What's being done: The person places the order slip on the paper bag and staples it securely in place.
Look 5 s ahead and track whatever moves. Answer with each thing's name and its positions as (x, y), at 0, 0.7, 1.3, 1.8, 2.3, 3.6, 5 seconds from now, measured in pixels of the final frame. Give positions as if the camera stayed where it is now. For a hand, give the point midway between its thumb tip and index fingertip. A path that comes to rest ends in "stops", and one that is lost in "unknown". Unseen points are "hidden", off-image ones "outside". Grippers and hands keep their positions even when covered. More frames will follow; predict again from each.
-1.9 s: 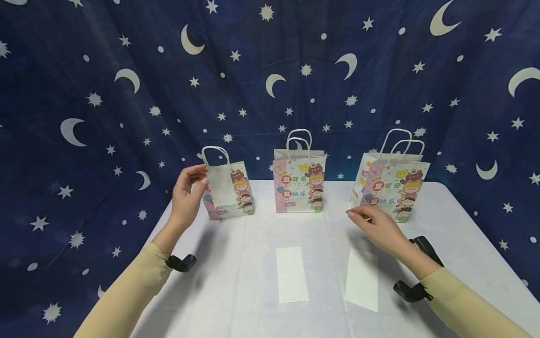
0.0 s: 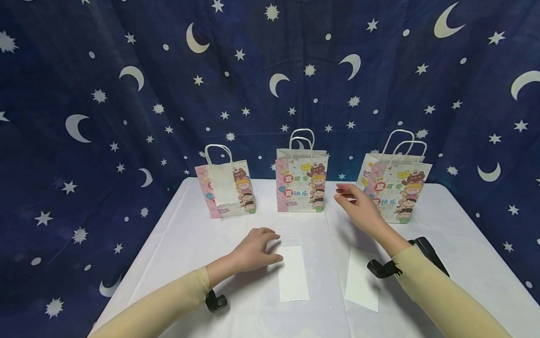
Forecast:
cartoon-printed paper bag: (301, 183) (301, 183) (301, 183) (302, 182) (301, 182) (295, 187) (297, 196)
white paper order slip: (294, 273) (294, 273) (294, 273) (294, 273) (294, 273) (289, 262) (290, 207)
left hand: (283, 249) (280, 255) (281, 255) (281, 259) (280, 257) (279, 248) (279, 199)
right hand: (339, 190) (332, 173) (325, 160) (324, 155) (323, 155) (309, 163) (309, 171)

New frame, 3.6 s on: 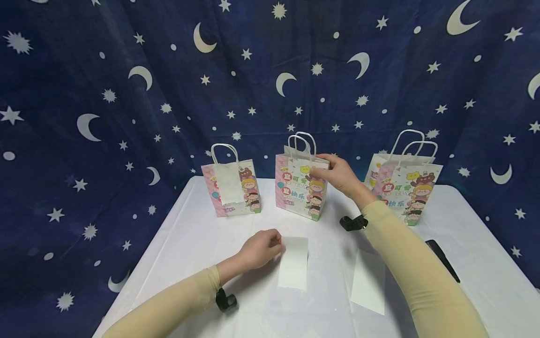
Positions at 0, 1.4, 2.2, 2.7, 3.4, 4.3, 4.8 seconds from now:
cartoon-printed paper bag: (301, 187) (303, 196) (300, 201) stops
white paper order slip: (294, 262) (296, 207) (296, 199) stops
left hand: (284, 248) (285, 199) (286, 190) (286, 188) (287, 187) (278, 173) (285, 169)
right hand: (315, 163) (315, 171) (312, 176) (313, 178) (310, 179) stops

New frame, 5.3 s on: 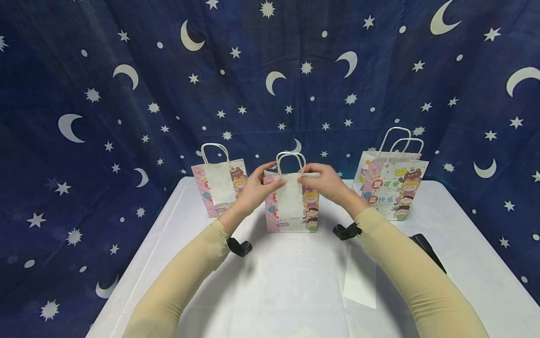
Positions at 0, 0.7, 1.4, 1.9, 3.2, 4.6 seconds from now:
right hand: (301, 179) (301, 179) (301, 179) (302, 179) (355, 197) (423, 228)

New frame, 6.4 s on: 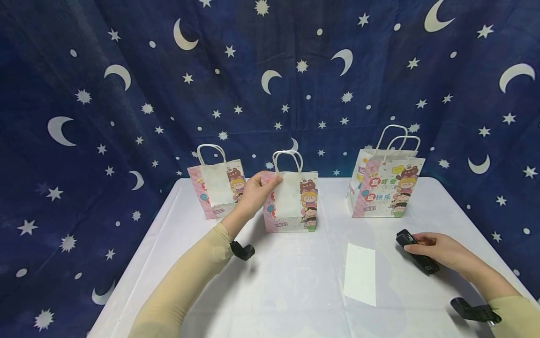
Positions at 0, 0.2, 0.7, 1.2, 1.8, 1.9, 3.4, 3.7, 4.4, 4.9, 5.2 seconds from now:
black stapler: (418, 252) (411, 245) (395, 226) (367, 194) (339, 159) (335, 158) (297, 162) (296, 165) (292, 172) (288, 174) (287, 173)
right hand: (414, 242) (412, 234) (390, 213) (360, 184) (330, 151) (326, 150) (287, 162) (287, 165) (287, 176) (289, 182) (289, 183)

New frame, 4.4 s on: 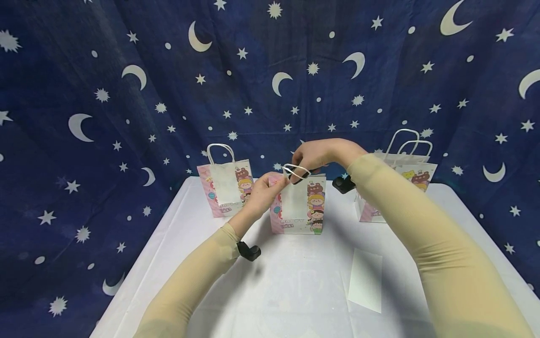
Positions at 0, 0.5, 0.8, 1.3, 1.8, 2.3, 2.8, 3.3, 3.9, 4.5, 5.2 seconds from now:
right hand: (295, 178) (297, 183) (296, 185) (297, 184) (297, 183) (297, 183) (296, 183) (296, 185) stops

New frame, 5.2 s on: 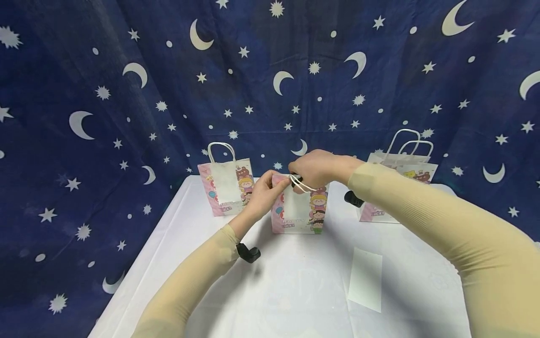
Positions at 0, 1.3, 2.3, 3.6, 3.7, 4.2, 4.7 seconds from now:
black stapler: (298, 178) (299, 179) (298, 166) (337, 138) (341, 140) (356, 155) (365, 169)
right hand: (299, 187) (301, 187) (296, 174) (328, 141) (332, 144) (346, 159) (355, 173)

